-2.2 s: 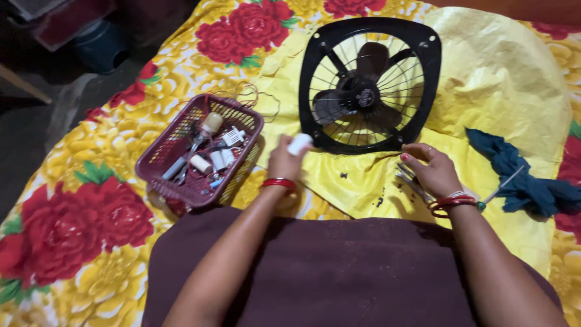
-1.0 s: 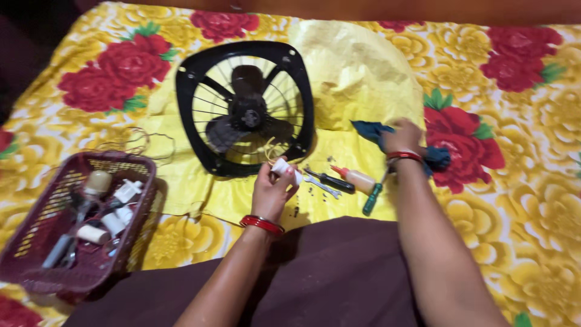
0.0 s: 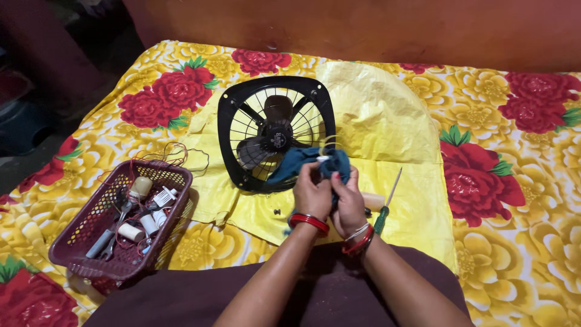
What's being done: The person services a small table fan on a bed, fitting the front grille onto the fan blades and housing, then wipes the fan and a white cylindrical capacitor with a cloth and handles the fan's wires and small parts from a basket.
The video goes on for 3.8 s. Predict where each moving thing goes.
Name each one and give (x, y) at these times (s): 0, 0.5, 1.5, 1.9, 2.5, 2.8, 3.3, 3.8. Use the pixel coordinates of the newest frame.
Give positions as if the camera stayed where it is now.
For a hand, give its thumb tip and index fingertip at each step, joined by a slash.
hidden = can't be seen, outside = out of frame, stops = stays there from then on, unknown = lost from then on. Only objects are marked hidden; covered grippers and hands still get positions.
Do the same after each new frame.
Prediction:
white capacitor with yellow wires: (322, 162) (313, 153) (338, 165) stops
dark teal cloth: (311, 165) (326, 184) (344, 186) (346, 161) (338, 192) (345, 190) (345, 192) (342, 194)
left hand: (327, 174)/(320, 165) (316, 158)/(309, 151) (339, 171)/(337, 165) (336, 168)/(327, 160) (330, 166)/(333, 163) (340, 171)/(338, 165) (335, 170)/(331, 171) (325, 168)/(328, 170)
right hand: (337, 174)/(338, 165) (336, 173)/(326, 163) (347, 166)/(338, 159) (341, 169)/(338, 156) (356, 154)/(326, 150) (357, 155)/(335, 151) (356, 155)/(328, 154) (355, 158)/(327, 153)

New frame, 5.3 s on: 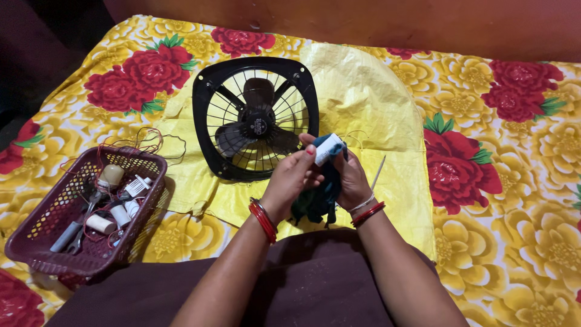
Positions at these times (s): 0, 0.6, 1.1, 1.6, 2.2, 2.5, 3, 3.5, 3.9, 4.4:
white capacitor with yellow wires: (327, 150) (317, 149) (319, 150) (305, 154) (309, 158) (308, 159) (305, 167) (302, 167) stops
dark teal cloth: (322, 186) (315, 186) (317, 187) (315, 183) (317, 185) (316, 187) (313, 192) (311, 195) (314, 200) (310, 206)
left hand: (310, 148)/(324, 159) (316, 160)/(303, 152) (312, 156)/(308, 159) (294, 159)/(300, 145) (297, 158)/(301, 149) (294, 158)/(301, 152) (287, 150)/(308, 155) (289, 148)/(307, 157) (290, 147)/(306, 170) (288, 141)/(297, 170)
right hand: (342, 150)/(310, 139) (326, 146)/(302, 137) (331, 153)/(305, 136) (328, 147)/(304, 135) (328, 149)/(310, 140) (326, 151)/(311, 143) (317, 159)/(312, 150) (316, 163)/(315, 153) (332, 147)/(328, 148) (315, 163)/(304, 160)

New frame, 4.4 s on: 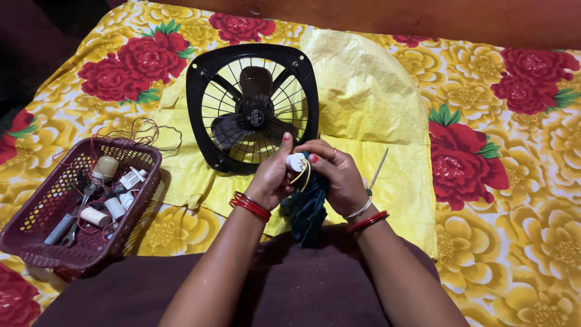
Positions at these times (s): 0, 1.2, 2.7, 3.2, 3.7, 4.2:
white capacitor with yellow wires: (296, 163) (281, 159) (303, 137) (324, 148) (320, 144) (317, 152)
dark teal cloth: (307, 202) (352, 160) (314, 173) (320, 176) (320, 178) (320, 191)
left hand: (285, 134)/(295, 163) (270, 136)/(287, 165) (312, 142)/(303, 132) (320, 154)/(322, 137) (321, 152)/(315, 135) (323, 162)/(318, 141)
right hand: (313, 156)/(301, 153) (400, 136)/(379, 130) (321, 151)/(314, 140) (335, 144)/(325, 135) (336, 146)/(325, 136) (331, 142)/(318, 142)

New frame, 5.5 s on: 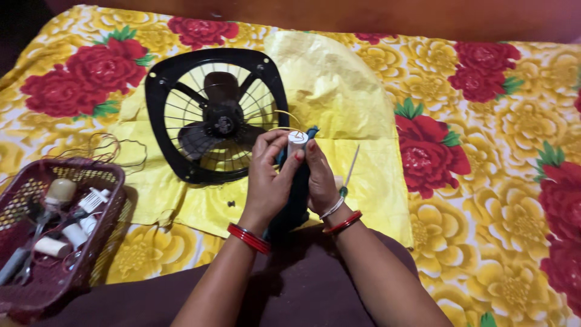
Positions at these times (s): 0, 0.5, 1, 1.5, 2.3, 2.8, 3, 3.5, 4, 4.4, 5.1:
white capacitor with yellow wires: (297, 145) (307, 155) (279, 150) (293, 159) (296, 167) (286, 152) (286, 157) (249, 144) (163, 185) (158, 180) (158, 180)
dark teal cloth: (297, 189) (300, 204) (289, 177) (302, 174) (296, 193) (299, 169) (297, 169) (283, 191) (290, 179) (284, 177) (266, 169)
cream capacitor with wires: (51, 247) (51, 247) (51, 247) (51, 247) (51, 247) (51, 247) (51, 247) (51, 247) (51, 247) (51, 247) (60, 239)
left hand: (300, 153)/(296, 140) (310, 167)/(304, 146) (283, 159)/(278, 142) (294, 165)/(287, 150) (292, 162)/(288, 162) (291, 163)/(280, 157) (292, 165)/(278, 156) (258, 155)/(235, 143) (175, 187)/(162, 192) (152, 201)/(146, 198) (76, 238)/(81, 228)
right hand: (314, 141)/(291, 136) (304, 157)/(294, 154) (298, 148)/(292, 135) (307, 149)/(295, 134) (303, 141)/(292, 147) (300, 143)/(283, 138) (302, 140)/(280, 137) (286, 154)/(269, 160) (300, 139)/(293, 140) (303, 142)/(295, 145) (281, 162)/(273, 159)

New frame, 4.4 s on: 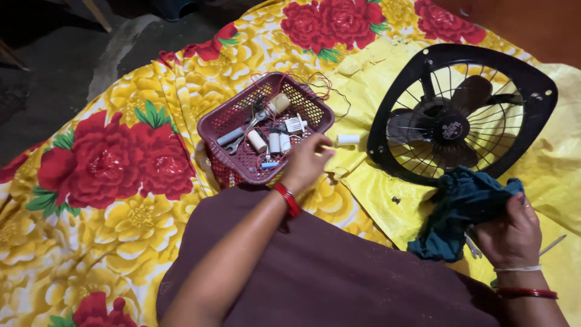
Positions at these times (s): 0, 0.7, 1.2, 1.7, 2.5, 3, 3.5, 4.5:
dark teal cloth: (460, 211) (468, 196) (489, 212) (479, 210) (466, 217) (470, 198) (467, 198) (454, 211)
cream capacitor with wires: (257, 141) (257, 137) (247, 109) (305, 125) (456, 173) (471, 166) (463, 168) (446, 163)
left hand: (333, 152)/(328, 147) (260, 142)/(266, 137) (246, 118)/(235, 111) (292, 130)/(295, 129) (452, 180)/(447, 165) (450, 167)/(453, 152) (445, 168)/(448, 156) (425, 162)/(432, 152)
right hand: (516, 194)/(503, 191) (491, 201)/(488, 193) (541, 194)/(560, 196) (555, 196)/(555, 188) (503, 222)/(488, 205) (465, 221)/(464, 193) (463, 220)/(459, 201) (464, 214)/(463, 195)

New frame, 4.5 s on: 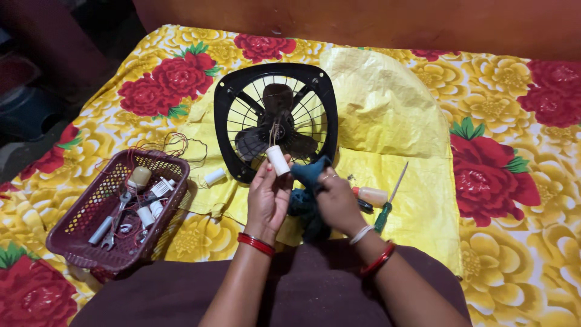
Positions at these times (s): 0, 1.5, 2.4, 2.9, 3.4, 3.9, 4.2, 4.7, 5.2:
dark teal cloth: (309, 193) (307, 192) (310, 191) (308, 187) (309, 187) (321, 192) (335, 185) (321, 196) (343, 180)
cream capacitor with wires: (278, 161) (290, 158) (298, 163) (295, 162) (296, 161) (306, 164) (298, 164) (312, 162) (337, 166)
left hand: (271, 165)/(276, 154) (283, 159)/(287, 147) (297, 164)/(294, 151) (294, 164)/(292, 152) (296, 165)/(291, 152) (298, 165)/(299, 152) (288, 165)/(294, 151) (311, 164)/(307, 145) (337, 172)/(335, 152)
right hand: (317, 191)/(307, 177) (311, 180)/(305, 167) (310, 178)/(307, 165) (304, 180)/(302, 166) (305, 182)/(303, 166) (328, 167)/(322, 153) (357, 154)/(365, 137) (325, 173)/(319, 155) (348, 160)/(328, 151)

